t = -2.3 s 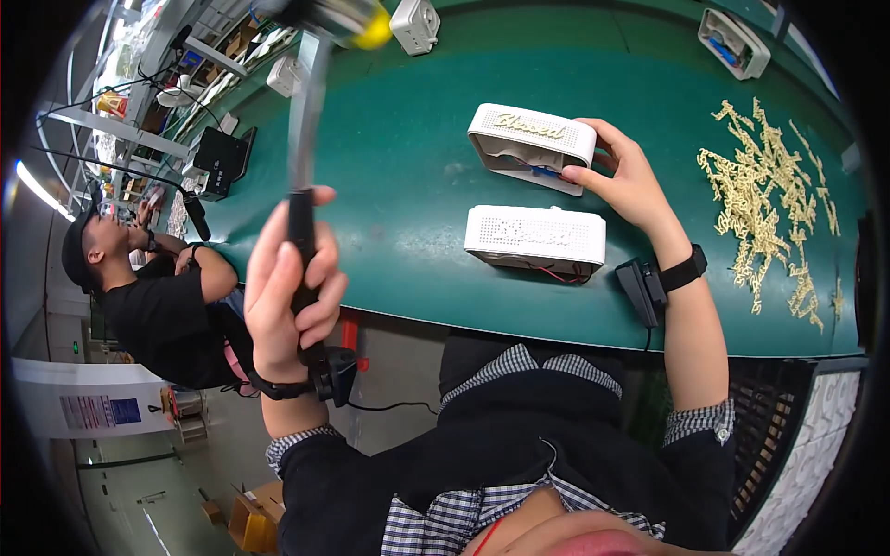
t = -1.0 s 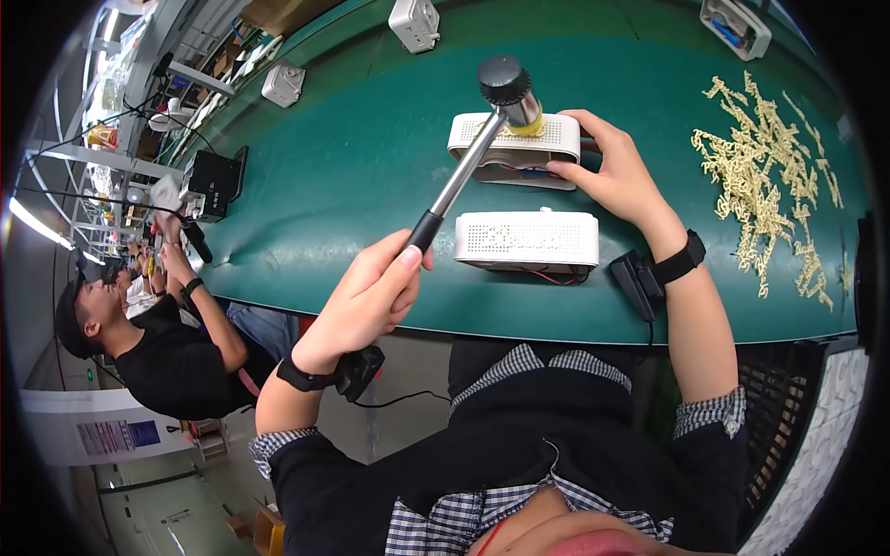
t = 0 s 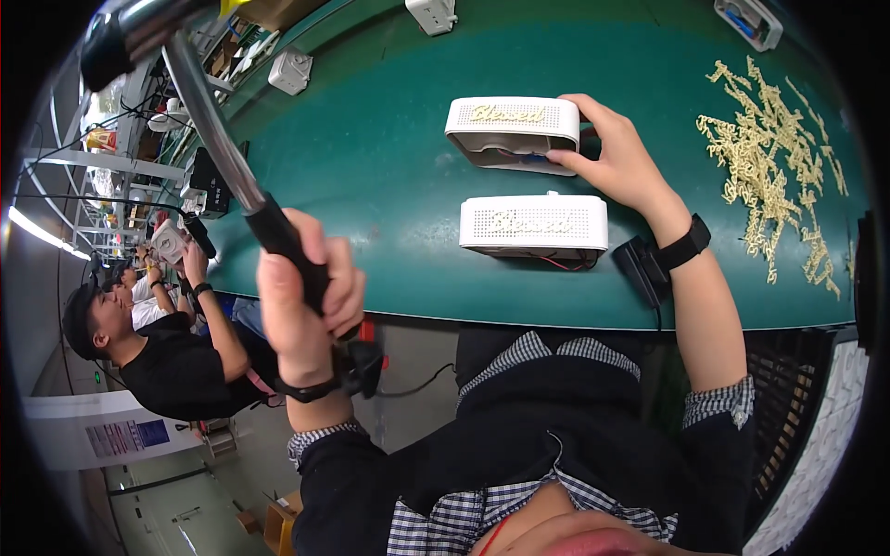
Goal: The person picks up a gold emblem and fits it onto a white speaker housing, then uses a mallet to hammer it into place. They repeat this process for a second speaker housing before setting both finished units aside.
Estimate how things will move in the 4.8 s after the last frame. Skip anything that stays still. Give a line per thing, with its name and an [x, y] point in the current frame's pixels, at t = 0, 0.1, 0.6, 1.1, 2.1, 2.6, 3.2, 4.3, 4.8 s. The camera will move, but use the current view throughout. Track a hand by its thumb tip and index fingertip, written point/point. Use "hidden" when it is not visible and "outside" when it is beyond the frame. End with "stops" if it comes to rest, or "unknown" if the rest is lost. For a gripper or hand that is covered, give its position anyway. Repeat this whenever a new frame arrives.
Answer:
mallet with black and yellow head: [229, 160] [344, 170] [378, 163] [427, 160] [386, 157] stops
white speaker housing: [513, 133] [510, 134] [508, 137] [511, 137] [529, 169] [553, 106] outside outside outside
white speaker housing: [534, 229] [534, 229] [534, 229] [534, 229] [534, 229] [538, 173] outside outside outside
white speaker housing: [431, 13] [431, 13] [431, 13] [431, 13] [431, 13] [431, 13] [431, 13] [535, 159] [559, 144]
left hand: [293, 249]/[342, 254] [315, 251]/[359, 250] [369, 242]/[391, 259] [410, 270]/[423, 286] [330, 102]/[348, 101] [327, 122]/[343, 121] [336, 115]/[352, 117] [339, 113]/[347, 113] [341, 119]/[347, 121]
right hand: [556, 154]/[555, 106] [552, 152]/[552, 103] [552, 154]/[552, 105] [551, 158]/[552, 109] [590, 259]/[565, 130] [592, 170]/[563, 114] outside [572, 181]/[545, 120] [718, 113]/[720, 114]

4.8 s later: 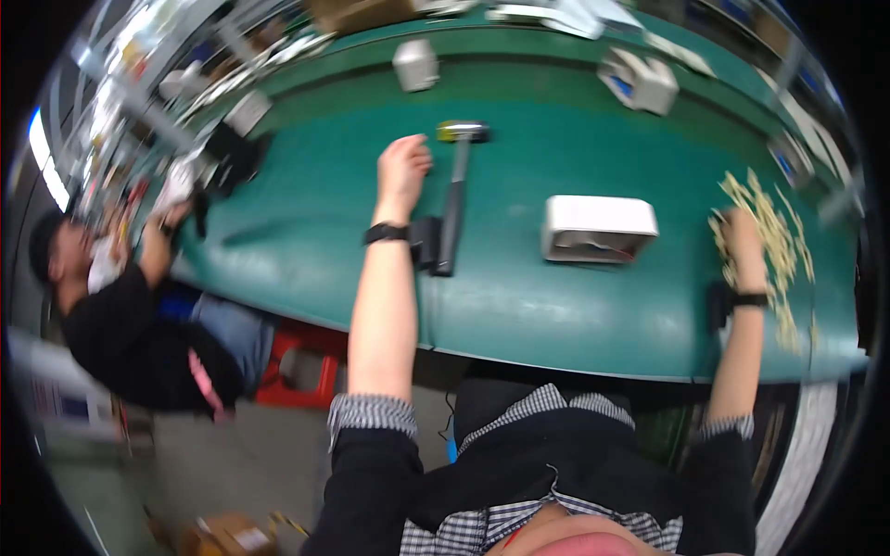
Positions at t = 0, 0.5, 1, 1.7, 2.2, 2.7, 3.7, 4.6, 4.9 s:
mallet with black and yellow head: [455, 195] [455, 195] [455, 195] [455, 195] [455, 195] [455, 195] [463, 181] [496, 142] [519, 164]
white speaker housing: [598, 229] [598, 229] [598, 229] [598, 229] [581, 233] [582, 229] [586, 222] [596, 202] [598, 203]
gold script emblem: hidden hidden [654, 236] [665, 241] [603, 217] [607, 218] [608, 200] [610, 183] [612, 183]
left hand: [417, 135]/[422, 140] [434, 133]/[437, 137] [619, 243]/[614, 211] [631, 253]/[650, 236] [581, 222]/[612, 212] [582, 226]/[618, 218] [473, 221]/[453, 194] [501, 239]/[499, 267] [492, 245]/[487, 269]
right hand: [726, 221]/[727, 222] [720, 182]/[726, 186] [672, 232]/[669, 238] [657, 248]/[646, 246] [641, 239]/[645, 204] unknown

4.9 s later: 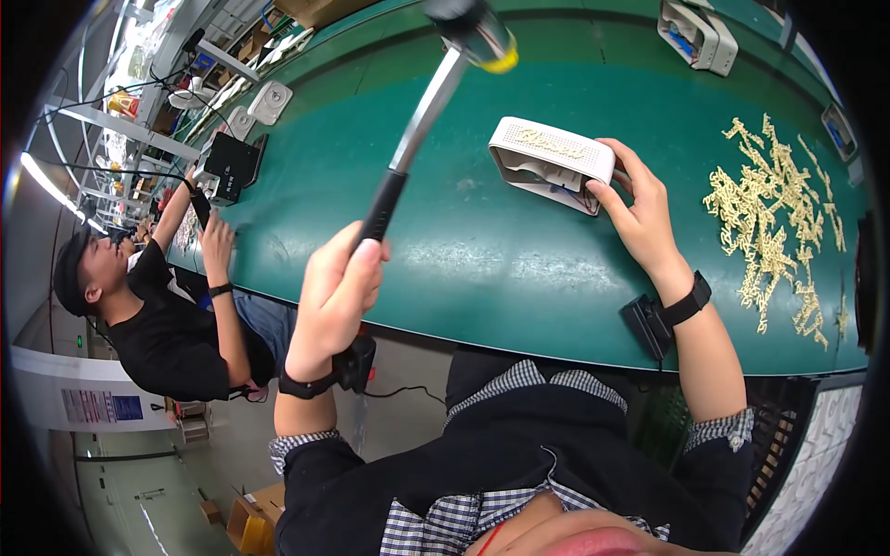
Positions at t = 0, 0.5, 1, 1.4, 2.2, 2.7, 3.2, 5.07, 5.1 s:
mallet with black and yellow head: [406, 156] [445, 189] [419, 151] [414, 181] [384, 176] stops
white speaker housing: [551, 164] [547, 165] [547, 168] [545, 168] [563, 244] stops
white speaker housing: [409, 39] [409, 39] [409, 39] [409, 39] [409, 39] [498, 27] [510, 35] [535, 187] [535, 188]
gold script emblem: [551, 142] [547, 144] [548, 147] [546, 147] [559, 238] stops
gold script emblem: hidden hidden hidden hidden hidden hidden [741, 142] [530, 141] [534, 149]
left hand: [381, 244]/[389, 263] [408, 275]/[413, 293] [397, 270]/[405, 295] [386, 277]/[399, 294] [381, 124]/[361, 138] [516, 17]/outside [518, 29]/[515, 2] [542, 160]/[546, 135] [542, 166]/[544, 144]
right hand: [593, 180]/[596, 139] [586, 184]/[591, 141] [583, 189]/[591, 146] [580, 191]/[587, 145] [732, 187]/[730, 160] [716, 178]/[718, 155] [740, 151]/[745, 140] [601, 166]/[590, 146] [598, 168]/[586, 145]

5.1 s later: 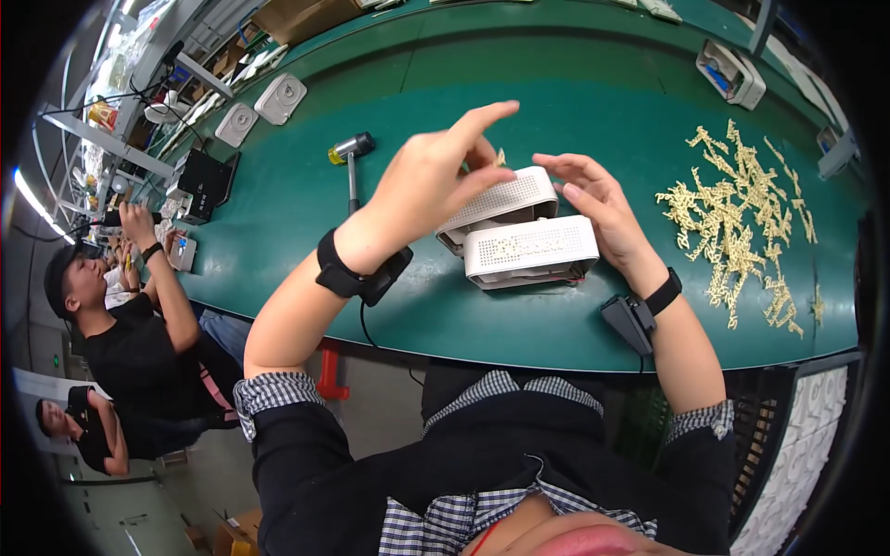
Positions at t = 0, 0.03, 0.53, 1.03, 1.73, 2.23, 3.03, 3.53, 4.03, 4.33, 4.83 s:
mallet with black and yellow head: [352, 188] [352, 188] [352, 188] [352, 188] [352, 188] [352, 188] [332, 168] [371, 159] [398, 171] [440, 182] [401, 181]
white speaker housing: [503, 203] [503, 203] [512, 201] [512, 200] [523, 201] [501, 205] [518, 181] [523, 169] [517, 173] stops
gold script emblem: [499, 158] [502, 166] [485, 187] [509, 196] [520, 190] [508, 198] [517, 165] [523, 150] [515, 154] stops
left hand: [510, 177]/[515, 152] [511, 183]/[512, 161] [516, 195]/[511, 185] [500, 205]/[514, 195] [485, 211]/[519, 198] [461, 250]/[482, 185] [313, 244]/[337, 248] [376, 237]/[389, 254] [376, 252]/[382, 274] [377, 265]/[387, 289] [378, 265]/[384, 284]
right hand: [568, 181]/[557, 162] [565, 183]/[553, 161] [556, 196]/[539, 172] [557, 197]/[540, 171] [575, 243]/[531, 186] [571, 233]/[533, 194] [561, 215]/[559, 167] [564, 197]/[567, 157] stops

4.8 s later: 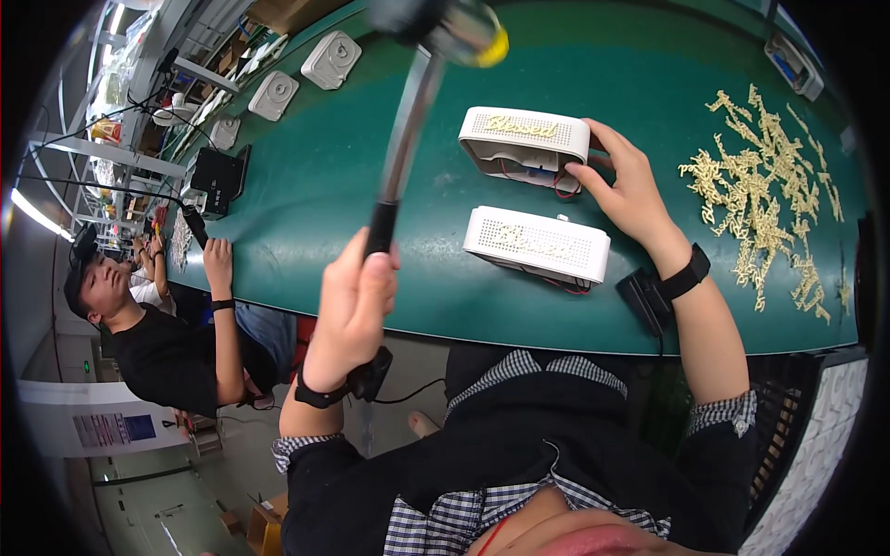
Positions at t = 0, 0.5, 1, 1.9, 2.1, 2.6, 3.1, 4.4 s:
mallet with black and yellow head: [396, 164] [384, 151] [484, 195] [403, 151] stops
white speaker housing: [537, 247] [537, 247] [537, 247] [537, 247] [543, 248] [568, 119] [537, 9] outside
white speaker housing: [524, 147] [534, 147] [563, 129] [584, 172] [593, 172] [604, 62] outside outside
white speaker housing: [331, 60] [331, 60] [331, 60] [331, 60] [331, 60] [331, 60] [331, 60] [368, 33]
gold script emblem: [521, 126] [530, 125] [536, 119] [525, 182] [535, 182] hidden hidden hidden
left hand: [381, 252]/[391, 269] [372, 235]/[388, 252] [449, 249]/[444, 272] [340, 125]/[356, 132] [355, 128]/[364, 135] [365, 127]/[370, 133] [369, 128]/[373, 136] [356, 131]/[360, 138]
right hand: [574, 166]/[575, 121] [581, 162]/[584, 119] [591, 160]/[589, 122] [585, 273]/[557, 165] [563, 286]/[543, 205] [596, 94]/[572, 61] outside [417, 14]/[420, 1]

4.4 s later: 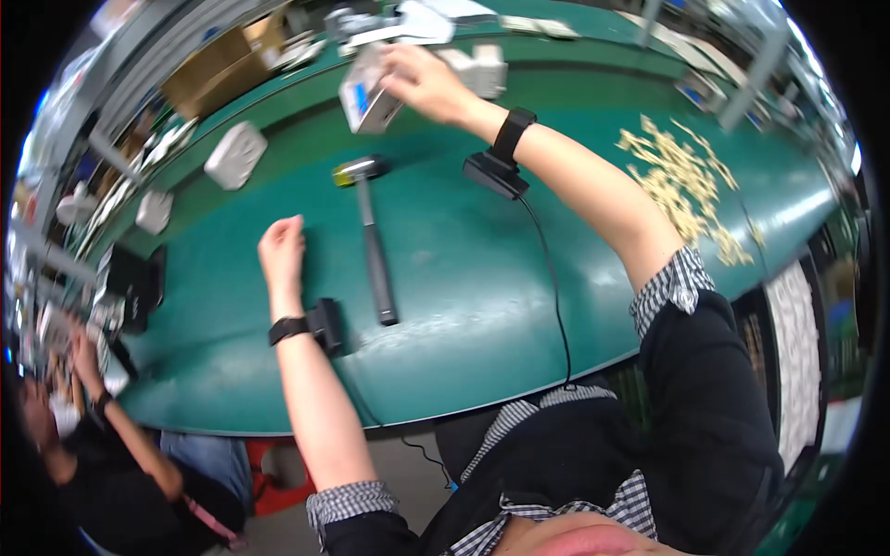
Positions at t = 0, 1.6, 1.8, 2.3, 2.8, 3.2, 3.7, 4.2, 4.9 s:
white speaker housing: [369, 90] [527, 275] [527, 275] [527, 275] [514, 283] [514, 266] [520, 272] [522, 272] [505, 281]
gold script emblem: hidden [643, 167] [633, 149] [528, 282] [475, 308] [506, 280] [538, 259] [537, 259] [516, 272]
left hand: [300, 214]/[302, 223] [284, 216]/[287, 225] [272, 218]/[277, 226] [516, 315]/[503, 303] [462, 324]/[462, 311] [489, 292]/[493, 268] [509, 273]/[521, 259] [495, 284]/[521, 263] [296, 147]/[273, 138]
right hand: [389, 81]/[388, 68] [643, 179]/[642, 171] [632, 163]/[630, 153] [534, 316]/[504, 302] [563, 305]/[548, 267] [566, 263]/[547, 226] [563, 275]/[544, 236] [563, 277]/[543, 255] [616, 205]/[613, 188]

